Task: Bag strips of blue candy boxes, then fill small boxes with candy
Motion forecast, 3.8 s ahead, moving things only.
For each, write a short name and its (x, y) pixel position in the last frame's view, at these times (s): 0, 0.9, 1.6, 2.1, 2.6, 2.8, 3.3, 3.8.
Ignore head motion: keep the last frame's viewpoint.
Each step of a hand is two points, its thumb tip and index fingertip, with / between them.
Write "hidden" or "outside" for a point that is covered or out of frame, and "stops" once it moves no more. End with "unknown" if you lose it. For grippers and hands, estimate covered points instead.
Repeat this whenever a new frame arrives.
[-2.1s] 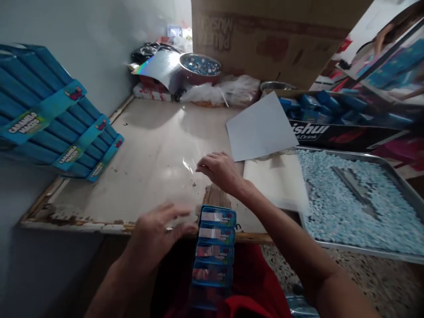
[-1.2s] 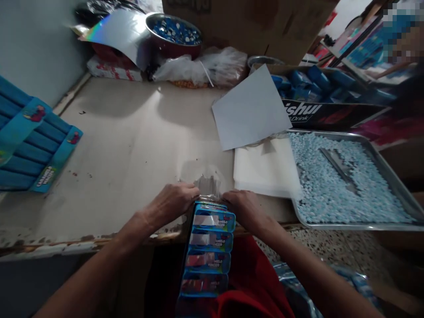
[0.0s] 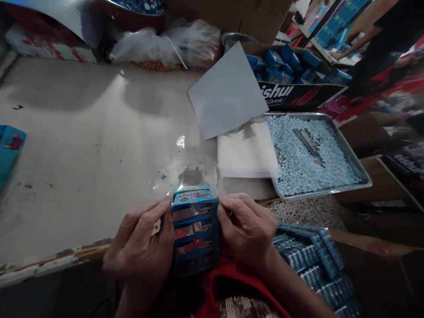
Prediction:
strip of blue candy boxes: (195, 233) (193, 228) (192, 228) (193, 238) (191, 247) (189, 234) (191, 204) (112, 125)
clear plastic bag: (187, 166) (187, 156) (182, 161) (183, 170) (188, 230) (188, 227) (191, 205) (115, 127)
left hand: (168, 208)/(171, 199) (167, 201)/(167, 196) (165, 202)/(162, 200) (169, 231)/(175, 234) outside outside/(164, 267) (190, 283)/(180, 246) (142, 296)/(134, 225)
right hand: (221, 205)/(214, 201) (211, 201)/(208, 204) (210, 199)/(207, 197) (214, 221)/(217, 232) outside/(233, 317) (216, 303)/(206, 271) (216, 280)/(210, 257) (240, 276)/(231, 224)

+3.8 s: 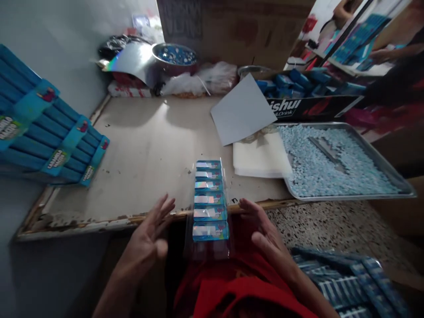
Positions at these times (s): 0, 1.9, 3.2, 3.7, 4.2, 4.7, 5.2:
strip of blue candy boxes: (19, 99) (19, 99) (194, 210) (206, 229) (207, 219) stops
clear plastic bag: hidden hidden (264, 162) (242, 134) (186, 152) (197, 161) (199, 159)
left hand: (177, 231)/(170, 194) (22, 125)/outside (205, 242)/(155, 213) (207, 262)/(199, 229) (171, 199)/(170, 193) (194, 176)/(194, 179) (193, 180)/(192, 183)
right hand: (245, 233)/(241, 201) (171, 138)/(179, 128) (267, 174)/(271, 175) (243, 143)/(244, 148) (197, 169)/(201, 172) (205, 178)/(210, 180) (220, 180)/(220, 185)

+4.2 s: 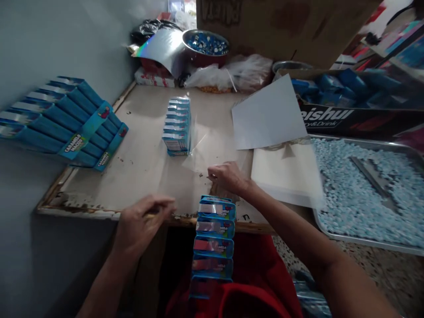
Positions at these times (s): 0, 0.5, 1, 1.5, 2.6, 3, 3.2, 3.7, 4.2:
strip of blue candy boxes: (214, 246) (214, 246) (214, 246) (214, 246) (216, 246) (224, 264) (227, 266) (225, 263) (218, 260)
clear plastic bag: (202, 155) (212, 166) (215, 166) (215, 171) (214, 172) (223, 188) (224, 194) (223, 229) (217, 246)
left hand: (178, 209)/(178, 201) (207, 183)/(205, 186) (206, 190)/(204, 193) (194, 202)/(196, 198) (195, 228)/(198, 227) (201, 254)/(201, 256) (205, 251)/(204, 252) (201, 295)/(206, 291) outside/(199, 263)
right hand: (211, 175)/(215, 179) (218, 187)/(223, 189) (235, 194)/(234, 200) (235, 203)/(232, 203) (239, 234)/(237, 240) (250, 257)/(250, 268) (251, 255)/(247, 255) (252, 300)/(255, 312) unknown

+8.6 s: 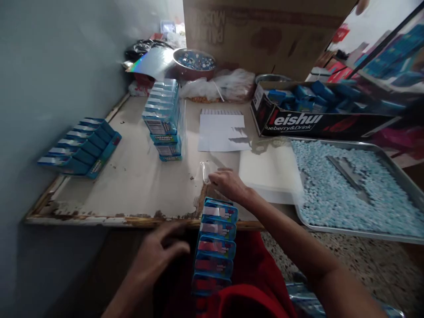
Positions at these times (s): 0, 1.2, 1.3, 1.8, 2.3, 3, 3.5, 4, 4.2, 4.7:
strip of blue candy boxes: (215, 247) (215, 247) (215, 247) (215, 247) (214, 238) (212, 243) (212, 254) (210, 236) (216, 196) (213, 191)
clear plastic bag: (202, 170) (218, 174) (219, 172) (222, 170) (220, 174) (219, 192) (214, 236) (212, 233) (218, 199) (216, 191)
right hand: (209, 182)/(214, 185) (237, 199)/(236, 202) (237, 199)/(237, 201) (239, 216)/(236, 215) (236, 217)/(236, 219) (238, 250)/(235, 258) outside/(240, 313) (235, 273)/(232, 251) (236, 224)/(235, 210) (241, 208)/(234, 203)

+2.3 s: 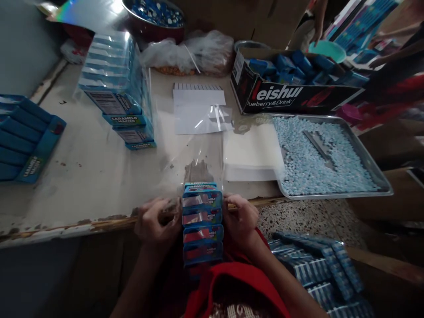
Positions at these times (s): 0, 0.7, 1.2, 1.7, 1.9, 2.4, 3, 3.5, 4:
strip of blue candy boxes: (202, 226) (201, 231) (202, 240) (199, 224) (200, 184) (197, 179) (197, 179) (199, 175) (200, 173)
clear plastic bag: (202, 159) (203, 179) (202, 224) (199, 223) (202, 187) (199, 179) (201, 176) (205, 172) (204, 172)
left hand: (178, 204)/(170, 202) (181, 220)/(181, 226) (191, 286)/(201, 277) (204, 278)/(184, 240) (201, 237)/(188, 213) (211, 217)/(196, 192) (208, 189)/(208, 190) (214, 182)/(209, 186) (208, 174)/(203, 182)
right hand: (224, 202)/(224, 205) (228, 235)/(226, 243) (237, 297)/(234, 290) (226, 256)/(222, 236) (224, 210)/(222, 196) (228, 193)/(221, 188) (225, 190)/(222, 189) (222, 179)/(219, 184) (221, 172)/(220, 181)

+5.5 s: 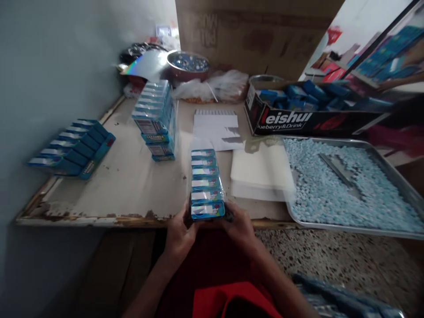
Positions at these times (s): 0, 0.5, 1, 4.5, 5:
strip of blue candy boxes: (207, 184) (201, 188) (202, 193) (139, 78) (139, 78)
clear plastic bag: (207, 180) (201, 187) (202, 195) (140, 79) (140, 79)
clear plastic bag: hidden hidden hidden (262, 173) (258, 190)
left hand: (204, 216)/(199, 200) (191, 223)/(175, 202) (180, 231)/(183, 230) unknown
right hand: (218, 216)/(213, 204) (216, 223)/(219, 214) (226, 222)/(222, 224) (270, 195)/(267, 196) (287, 166)/(301, 179)

